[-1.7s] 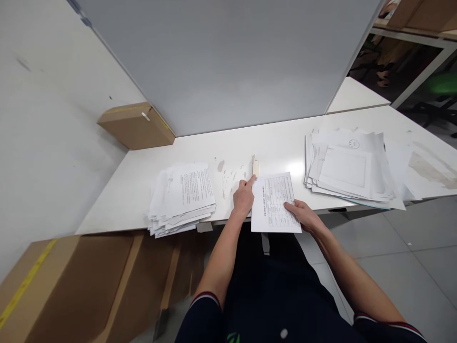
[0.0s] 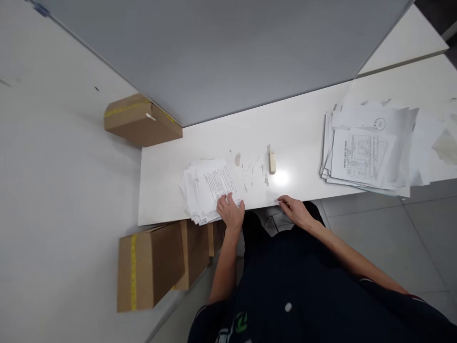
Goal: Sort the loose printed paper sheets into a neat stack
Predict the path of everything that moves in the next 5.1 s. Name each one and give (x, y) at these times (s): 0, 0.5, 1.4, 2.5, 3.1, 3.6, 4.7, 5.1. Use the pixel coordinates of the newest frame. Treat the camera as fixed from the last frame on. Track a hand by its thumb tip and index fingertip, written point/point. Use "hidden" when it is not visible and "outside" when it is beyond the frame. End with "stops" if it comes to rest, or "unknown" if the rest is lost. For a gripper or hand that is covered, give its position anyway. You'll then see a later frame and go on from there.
sheet with printed paragraphs: (216, 185) (215, 186) (273, 186) (271, 191) hidden hidden hidden hidden
black-streaked sheet: hidden hidden (215, 187) (243, 178) (266, 184) (277, 189) (297, 200) (294, 196)
left hand: (240, 201)/(230, 194) (235, 197)/(232, 194) (251, 203)/(247, 197) (256, 203)/(258, 201) (253, 194)/(247, 183) (259, 190)/(260, 184) (267, 192)/(265, 188) (270, 182)/(268, 173)
right hand: (281, 203)/(277, 201) (297, 209)/(291, 206) (280, 189)/(277, 189) (274, 188)/(271, 194) (287, 198)/(282, 196) (284, 190)/(280, 188) (302, 199)/(301, 199) (299, 194)/(298, 195)

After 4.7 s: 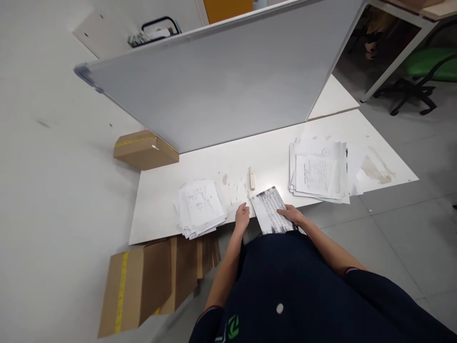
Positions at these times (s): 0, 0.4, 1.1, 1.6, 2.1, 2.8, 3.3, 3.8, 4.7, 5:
black-streaked sheet: (271, 211) (270, 208) (270, 204) (271, 202) (319, 180) stops
faintly printed sheet: (200, 203) (200, 203) (200, 203) (200, 203) (200, 203) (227, 198) (252, 201) (247, 201) hidden hidden
blank white sheet: hidden hidden hidden hidden hidden (202, 202) (202, 202) (203, 200) (246, 207) (242, 201)
left hand: (248, 205)/(248, 202) (251, 197)/(249, 190) (253, 193)/(255, 187) (253, 197)/(254, 187) (219, 215)/(215, 211) (240, 217)/(243, 215) (224, 215)/(220, 211) (215, 214)/(218, 213) (240, 215)/(236, 211) (233, 208)/(234, 203)
right hand: (276, 210)/(276, 211) (274, 206)/(274, 207) (274, 203)/(274, 203) (277, 202)/(277, 203) (329, 181)/(333, 179) (244, 203)/(245, 209) (259, 205)/(257, 204) (255, 205)/(252, 203) (254, 209)/(252, 209) (258, 209)/(255, 209)

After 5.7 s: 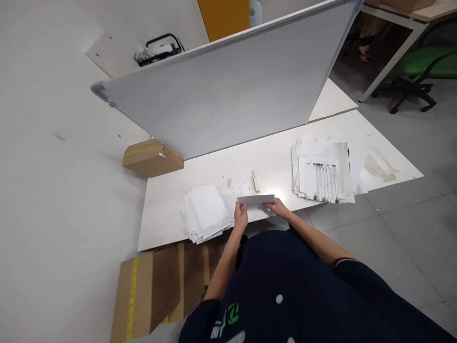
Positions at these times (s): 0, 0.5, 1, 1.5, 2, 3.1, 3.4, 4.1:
blank white sheet: (256, 200) (258, 202) (255, 208) (263, 200) (277, 207) (298, 189) (323, 178) (323, 178)
left hand: (246, 203)/(245, 204) (249, 205)/(250, 204) (244, 214)/(244, 203) (245, 204)/(247, 199) (253, 200)/(254, 193) (236, 208)/(235, 200) (220, 221)/(213, 210) (209, 210)/(213, 213)
right hand: (265, 204)/(262, 203) (269, 202)/(264, 202) (277, 201)/(273, 203) (278, 199)/(276, 199) (283, 210)/(282, 211) (307, 195)/(308, 195) (337, 184)/(344, 181) (251, 209)/(250, 208)

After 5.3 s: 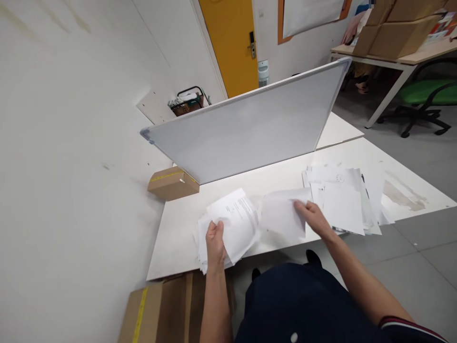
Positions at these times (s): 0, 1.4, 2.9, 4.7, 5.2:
white paper sheet: (234, 223) (267, 224) (279, 227) (344, 208) (339, 209)
left hand: (222, 222)/(221, 216) (260, 227)/(257, 221) (262, 228)/(264, 227) (239, 247)/(231, 235) (225, 243)/(221, 236)
right hand: (296, 203)/(294, 210) (277, 224)/(274, 223) (288, 225)/(287, 226) (358, 206)/(369, 203) (272, 232)/(270, 226)

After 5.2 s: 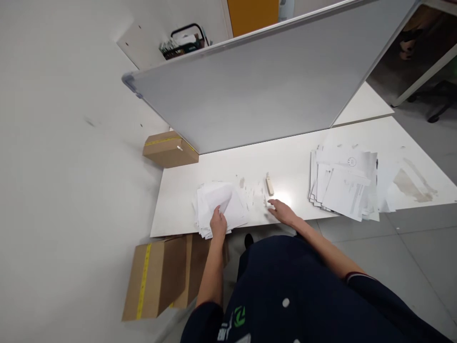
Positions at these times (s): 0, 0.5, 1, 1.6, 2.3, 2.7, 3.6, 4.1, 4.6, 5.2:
lightly marked white sheet: (219, 200) (249, 209) (264, 214) (261, 208) hidden hidden hidden hidden hidden hidden
plain white sheet: hidden (220, 203) (220, 203) (216, 206) (254, 209) (258, 203) (266, 203) (267, 211) (283, 213) (290, 211)
left hand: (222, 213)/(219, 206) (238, 216)/(235, 210) (237, 213)/(226, 207) (216, 211)/(216, 214) (238, 215)/(235, 210) (245, 214)/(233, 204) (251, 204)/(252, 201) (259, 214)/(254, 203) (257, 207)/(259, 204) (265, 205)/(266, 194)
right hand: (270, 208)/(269, 201) (257, 202)/(255, 203) (266, 211)/(264, 207) (264, 207)/(262, 206) (275, 196)/(262, 200) (267, 208)/(263, 208) (272, 205)/(268, 203) (284, 208)/(279, 209) (292, 208)/(288, 206) (293, 208)/(293, 208)

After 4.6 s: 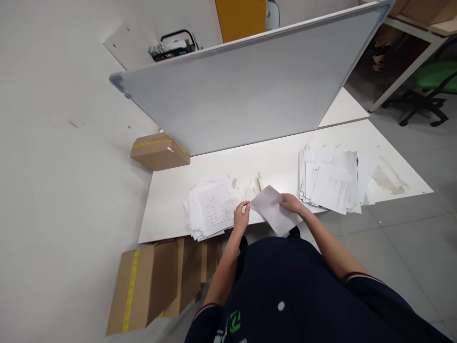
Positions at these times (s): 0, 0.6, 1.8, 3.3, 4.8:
plain white sheet: (274, 210) (280, 209) (330, 187) stops
sheet with rows of writing: (216, 207) (216, 207) (216, 207) (239, 208) (266, 198)
sheet with rows of writing: hidden hidden hidden (213, 206) (234, 209)
left hand: (249, 206)/(251, 203) (257, 204)/(258, 194) (233, 218)/(224, 208) (231, 211)/(233, 211) (220, 210)/(224, 211)
right hand: (282, 205)/(279, 204) (284, 206)/(284, 206) (340, 185)/(350, 181) (255, 204)/(265, 206) (276, 191)/(277, 195)

